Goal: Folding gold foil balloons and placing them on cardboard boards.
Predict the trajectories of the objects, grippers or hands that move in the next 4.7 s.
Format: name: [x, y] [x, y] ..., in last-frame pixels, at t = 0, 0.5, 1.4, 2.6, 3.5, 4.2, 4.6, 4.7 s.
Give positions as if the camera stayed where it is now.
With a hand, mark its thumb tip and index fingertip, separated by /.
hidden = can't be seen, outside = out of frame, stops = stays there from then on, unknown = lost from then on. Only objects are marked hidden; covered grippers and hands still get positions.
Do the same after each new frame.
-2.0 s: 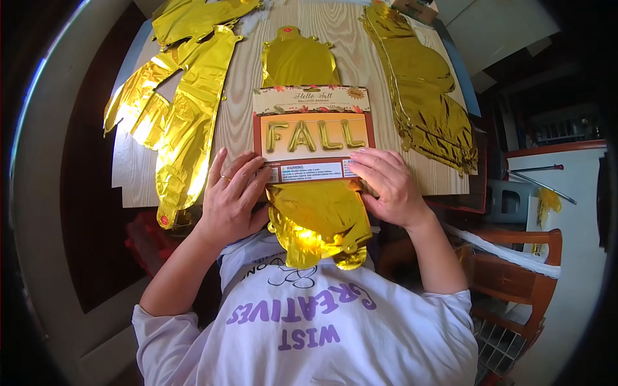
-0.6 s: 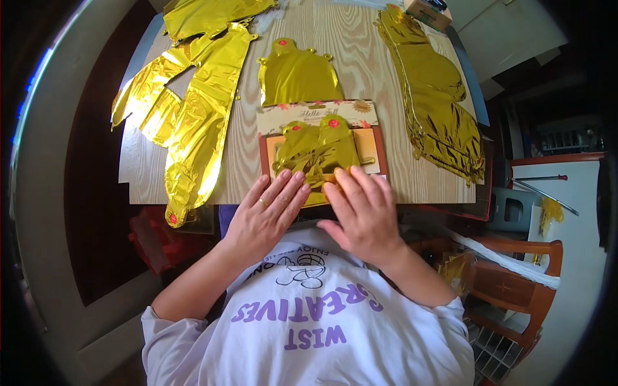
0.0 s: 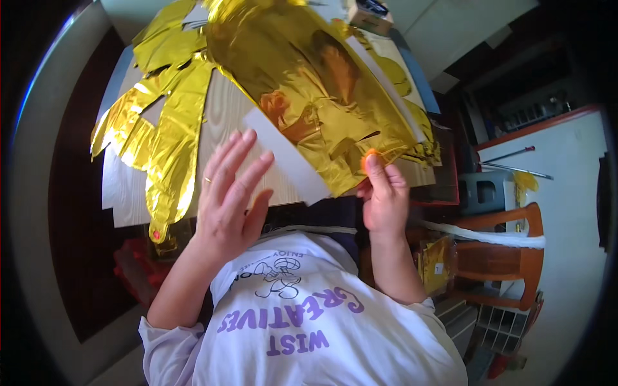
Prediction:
folded gold foil balloons: [309, 96] [308, 143] [299, 155] [296, 153] [300, 156] [301, 159] [307, 130] [310, 117]
cardboard card with FALL print: [286, 159] [262, 156] [251, 158] [250, 159] [252, 163] [250, 167] [257, 131] [254, 106]
left hand: [264, 191]/[270, 156] [283, 223]/[276, 182] [291, 234]/[294, 194] [303, 228]/[303, 191] [291, 226]/[297, 205] [282, 223]/[288, 217] [265, 170]/[274, 165] [263, 146]/[274, 134]
right hand: [373, 154]/[360, 164] [345, 198]/[332, 212] [351, 204]/[345, 187] [352, 197]/[346, 186] [348, 211]/[343, 201] [336, 227]/[336, 207] [354, 172]/[350, 156] [365, 151]/[362, 135]

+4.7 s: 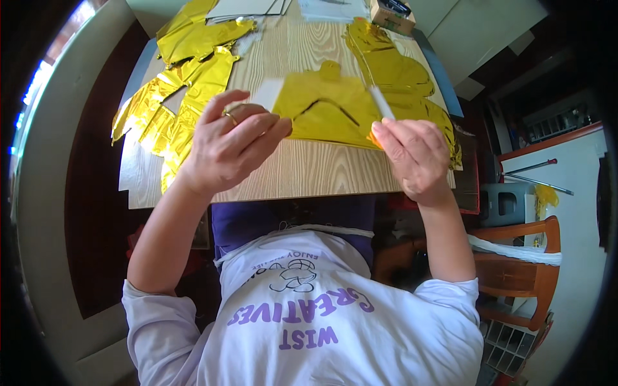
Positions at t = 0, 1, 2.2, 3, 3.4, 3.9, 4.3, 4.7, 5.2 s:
folded gold foil balloons: [325, 108] [322, 125] [317, 120] [329, 117] [315, 134] [319, 119] [314, 124] [305, 132] [302, 132]
cardboard card with FALL print: [267, 95] [275, 130] [275, 130] [275, 130] [275, 130] [275, 130] [271, 110] [351, 141] [351, 143]
left hand: [275, 134]/[285, 122] [311, 218]/[334, 173] [330, 205]/[336, 151] [322, 174]/[330, 121] [339, 113]/[350, 82] [311, 174]/[317, 127] [301, 175]/[294, 123] [297, 180]/[289, 134] [254, 131]/[249, 104]
right hand: [380, 144]/[376, 126] [368, 167]/[371, 141] [360, 158]/[361, 126] [316, 228]/[316, 184] [317, 226]/[315, 183] [319, 226]/[315, 180] [339, 211]/[345, 166] [300, 240]/[296, 204] [295, 242]/[285, 198]

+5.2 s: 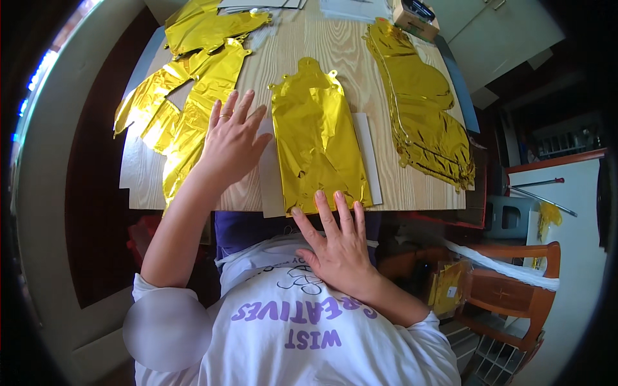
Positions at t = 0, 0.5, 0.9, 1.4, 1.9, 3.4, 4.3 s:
folded gold foil balloons: [316, 140] [321, 137] [319, 138] [318, 138] [318, 152] [309, 164] [333, 174]
cardboard card with FALL print: [367, 157] [368, 156] [369, 159] [369, 159] [365, 174] [360, 187] [385, 184]
left hand: [264, 135]/[261, 105] [305, 207]/[298, 151] [311, 225]/[312, 166] [314, 228]/[323, 173] [289, 230]/[312, 190] [280, 235]/[290, 194] [301, 234]/[316, 190]
right hand: [299, 253]/[293, 210] [381, 189]/[385, 175] [384, 193]/[395, 203] [370, 201]/[381, 215] [361, 215]/[357, 226] [360, 224]/[357, 229] [378, 210]/[372, 217]

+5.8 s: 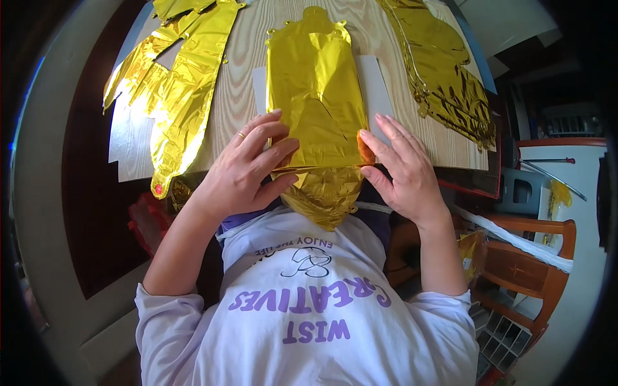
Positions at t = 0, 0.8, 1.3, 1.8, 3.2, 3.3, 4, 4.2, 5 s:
folded gold foil balloons: [314, 104] [319, 104] [320, 99] [322, 96] [324, 97] [324, 96] [339, 60] outside [321, 67]
cardboard card with FALL print: [375, 98] [376, 101] [378, 93] [378, 93] [384, 103] [384, 102] [409, 25] [415, 3] [379, 85]
left hand: [287, 177]/[299, 138] [290, 183]/[304, 144] [285, 174]/[297, 142] [282, 173]/[293, 145] [278, 167]/[285, 149] [278, 167]/[285, 149] [268, 53]/[274, 41] [259, 46]/[273, 31] [274, 145]/[287, 122]
right hand: [363, 167]/[366, 132] [363, 168]/[364, 134] [365, 168]/[365, 128] [369, 167]/[366, 134] [376, 164]/[373, 143] [377, 163]/[373, 143] [423, 81]/[423, 62] [423, 60]/[422, 40] [298, 180]/[297, 131]

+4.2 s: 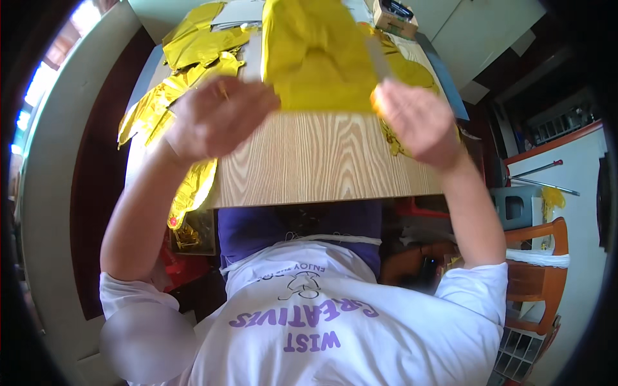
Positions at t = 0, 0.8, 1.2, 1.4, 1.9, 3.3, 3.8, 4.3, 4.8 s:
folded gold foil balloons: [317, 60] [306, 122] [308, 118] [308, 122] [309, 139] [301, 125] [305, 137] [309, 135] [330, 148]
cardboard card with FALL print: [377, 58] [355, 132] [357, 134] [357, 134] [357, 134] [352, 145] [408, 110] [372, 169] [379, 163]
left hand: [258, 111]/[268, 100] [271, 188]/[281, 169] [293, 166]/[301, 147] [277, 123]/[284, 93] [328, 133]/[339, 101] [308, 212]/[307, 158] [300, 215]/[309, 179] [297, 185]/[303, 160] [316, 221]/[320, 159]
right hand: [383, 109]/[379, 93] [292, 218]/[289, 176] [297, 220]/[288, 178] [296, 220]/[286, 178] [299, 221]/[287, 180] [349, 125]/[359, 127] [455, 100]/[458, 81] [405, 152]/[404, 123] [363, 217]/[355, 189]

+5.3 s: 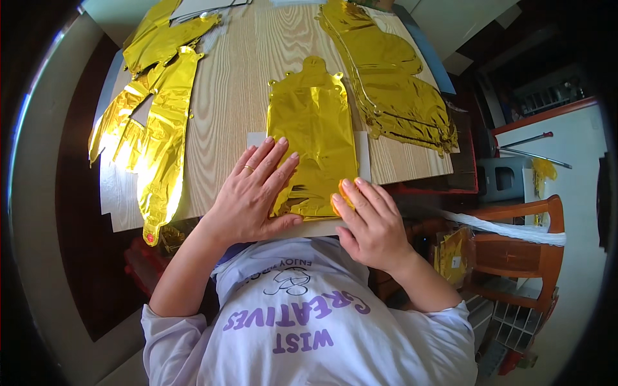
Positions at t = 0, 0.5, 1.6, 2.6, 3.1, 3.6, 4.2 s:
folded gold foil balloons: [313, 142] [311, 145] [315, 148] [297, 141] [293, 133] [284, 130] [274, 134]
cardboard card with FALL print: [362, 159] [363, 168] [365, 182] [242, 142] [233, 142] [226, 153] [233, 160]
left hand: [299, 219]/[294, 154] [295, 219]/[291, 156] [302, 227]/[315, 167] [287, 220]/[293, 170] [270, 218]/[272, 185] [240, 201]/[235, 177] [262, 185]/[230, 153]
right hand: [344, 221]/[342, 197] [359, 212]/[361, 203] [353, 216]/[353, 203] [356, 196]/[368, 192] [350, 189]/[353, 195] [339, 180]/[341, 182] [338, 161]/[340, 169]

